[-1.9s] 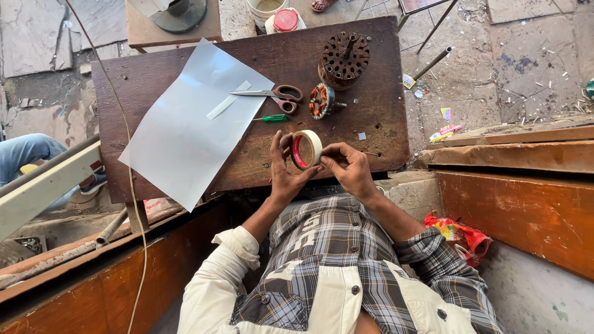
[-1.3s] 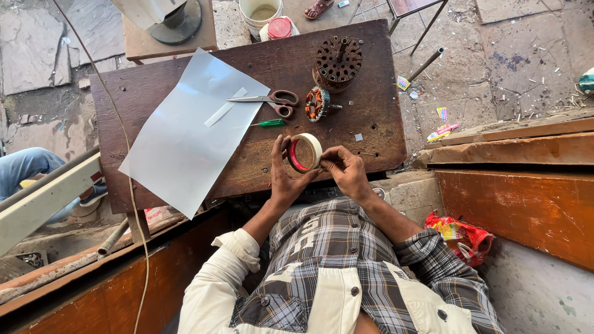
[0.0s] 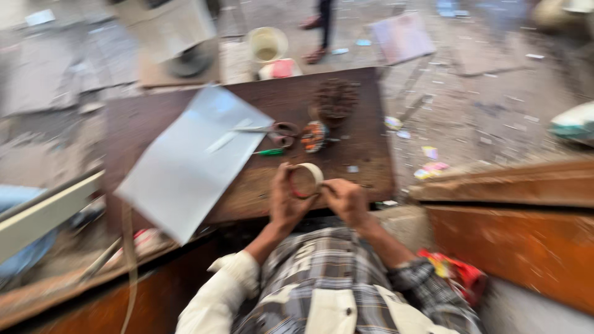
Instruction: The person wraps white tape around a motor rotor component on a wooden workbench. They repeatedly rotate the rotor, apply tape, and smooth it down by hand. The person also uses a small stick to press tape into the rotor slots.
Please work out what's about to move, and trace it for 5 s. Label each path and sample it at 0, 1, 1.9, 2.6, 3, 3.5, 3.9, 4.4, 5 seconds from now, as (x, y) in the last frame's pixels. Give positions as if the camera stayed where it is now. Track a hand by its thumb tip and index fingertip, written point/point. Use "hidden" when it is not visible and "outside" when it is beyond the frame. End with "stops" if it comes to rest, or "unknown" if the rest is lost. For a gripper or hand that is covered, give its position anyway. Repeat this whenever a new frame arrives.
white tape roll with red core: (305, 180) (317, 198) (341, 193) (360, 195) (356, 198) (350, 173) (333, 182) (332, 187) (332, 188)
small rotor with copper windings: (315, 136) (315, 136) (315, 136) (321, 124) (318, 156) (323, 171) (315, 176) (312, 177) (308, 170)
left hand: (318, 194)/(285, 164) (319, 192)/(306, 177) (330, 175)/(303, 153) (334, 140)/(312, 109) (318, 175)/(314, 138) (320, 185)/(323, 157) (325, 190)/(318, 169) (320, 179)/(318, 175) (321, 185)/(317, 177)
right hand: (319, 188)/(321, 182) (325, 205)/(320, 192) (344, 192)/(343, 183) (367, 188)/(365, 181) (364, 187)/(360, 181) (347, 177)/(353, 169) (336, 184)/(333, 176) stops

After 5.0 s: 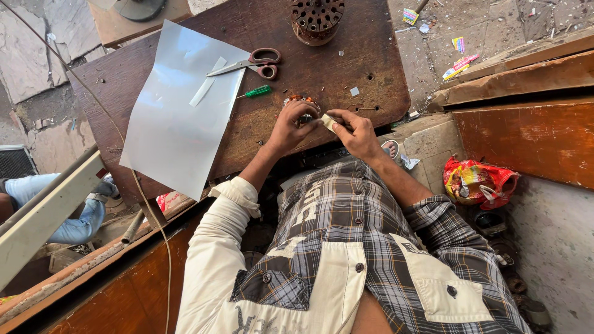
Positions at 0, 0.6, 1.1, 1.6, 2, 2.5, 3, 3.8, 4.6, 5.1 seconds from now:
white tape roll with red core: (335, 125) (341, 113) hidden hidden hidden (330, 135) (345, 105) (343, 136) (348, 116) (354, 110)
small rotor with copper windings: (303, 110) (311, 108) (310, 108) (312, 109) (314, 108) (304, 112) (302, 116) (306, 118) (303, 114) (304, 120)
left hand: (321, 124)/(315, 116) (311, 108)/(307, 110) (308, 108)/(304, 110) (311, 110)/(304, 100) (318, 112)/(309, 106) (302, 130)/(300, 125) (304, 135)/(301, 129) (310, 139)/(311, 132) (313, 132)/(312, 125) (305, 137)/(305, 133)
right hand: (334, 124)/(330, 112) (327, 109)/(330, 101) (322, 111)/(329, 109) (322, 111)/(330, 111) (323, 113)/(328, 109) (318, 137)/(318, 124) (324, 122)/(323, 114) (325, 144)/(326, 129) (321, 129)/(332, 123) (329, 127)/(334, 115)

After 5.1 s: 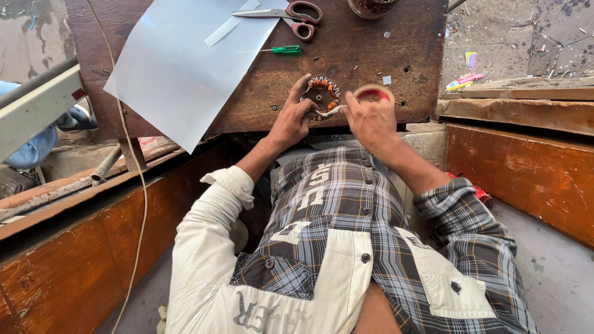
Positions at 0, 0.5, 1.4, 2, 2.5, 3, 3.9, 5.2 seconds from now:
white tape roll with red core: (373, 100) (360, 104) (360, 80) hidden hidden hidden (351, 113) (360, 107)
left hand: (313, 116)/(314, 111) (321, 115)/(320, 108) (307, 111)/(311, 105) (319, 107)/(316, 102) (323, 107)/(317, 101) (335, 105)/(325, 95) (320, 107)/(321, 100) (327, 106)/(330, 99)
right hand: (342, 111)/(350, 100) (329, 109)/(341, 104) (332, 101)/(334, 87) (336, 98)/(342, 89) (328, 91)/(337, 79) (328, 92)/(336, 82) (335, 118)/(339, 101) (337, 107)/(345, 102)

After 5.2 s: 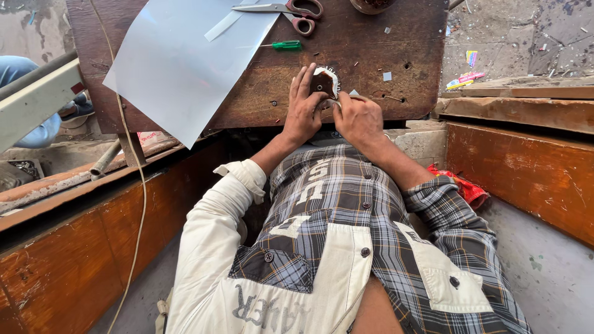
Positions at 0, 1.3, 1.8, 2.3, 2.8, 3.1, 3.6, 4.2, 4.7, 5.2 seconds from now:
white tape roll with red core: (355, 106) (343, 76) (363, 80) (386, 76) stops
small rotor with copper windings: (323, 86) (321, 67) (321, 68) (322, 67) (322, 63) (316, 68) (316, 70) (317, 83) (323, 92) (321, 83)
left hand: (323, 104)/(326, 98) (327, 69)/(326, 66) (324, 64)/(321, 60) (325, 63)/(321, 61) (324, 57)/(317, 48) (319, 67)/(289, 41) (335, 85)/(286, 48) (334, 102)/(296, 70) (328, 114)/(302, 60) (334, 109)/(299, 65)
right hand: (333, 105)/(341, 101) (333, 71)/(335, 66) (355, 73)/(364, 61) (355, 86)/(371, 61) (352, 89)/(366, 65) (337, 76)/(340, 66) (333, 62)/(338, 49) (328, 106)/(321, 94) (333, 104)/(326, 101) (329, 101)/(322, 90)

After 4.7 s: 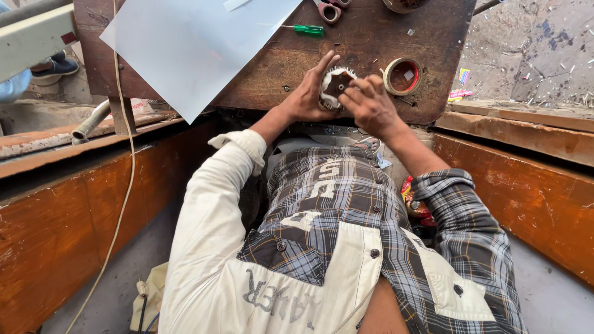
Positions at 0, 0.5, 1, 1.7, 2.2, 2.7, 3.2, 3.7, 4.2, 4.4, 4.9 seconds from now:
small rotor with copper windings: (339, 88) (339, 79) (338, 67) (335, 75) (333, 77) (329, 72) (330, 70) (334, 74) (332, 70) (335, 69) (333, 74)
left hand: (339, 111)/(324, 52) (346, 107)/(320, 57) (355, 84)/(319, 41) (340, 95)/(325, 37) (345, 89)/(320, 52) (340, 89)/(319, 51) (332, 94)/(318, 39) (335, 79)/(322, 54) (339, 91)/(324, 56) (342, 92)/(328, 56) (337, 95)/(328, 60)
right hand: (347, 102)/(341, 98) (345, 98)/(339, 86) (354, 86)/(355, 79) (348, 85)/(346, 77) (340, 84)/(340, 75) (340, 82)/(343, 76) (340, 80)/(340, 72) (337, 83)/(338, 74) (333, 78)/(332, 73) (332, 75)/(336, 69) (334, 81)/(334, 72)

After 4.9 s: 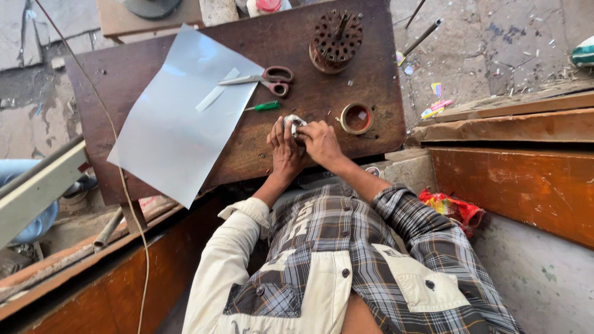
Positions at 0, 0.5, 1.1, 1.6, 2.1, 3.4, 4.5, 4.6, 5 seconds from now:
white tape roll with red core: (356, 119) (356, 119) (356, 119) (356, 119) (356, 119) (356, 119) (334, 149) (330, 153) (334, 136)
left hand: (309, 144)/(288, 121) (310, 138)/(286, 117) (297, 148)/(291, 108) (319, 173)/(317, 163) (301, 146)/(270, 119) (300, 114)/(301, 112) (324, 145)/(321, 139) (319, 149)/(317, 146) (304, 149)/(303, 145)
right hand: (300, 134)/(298, 128) (304, 132)/(306, 125) (324, 125)/(325, 120) (355, 132)/(354, 120) (296, 143)/(296, 118) (322, 105)/(323, 102) (339, 159)/(333, 146) (333, 161)/(328, 140) (316, 145)/(316, 139)

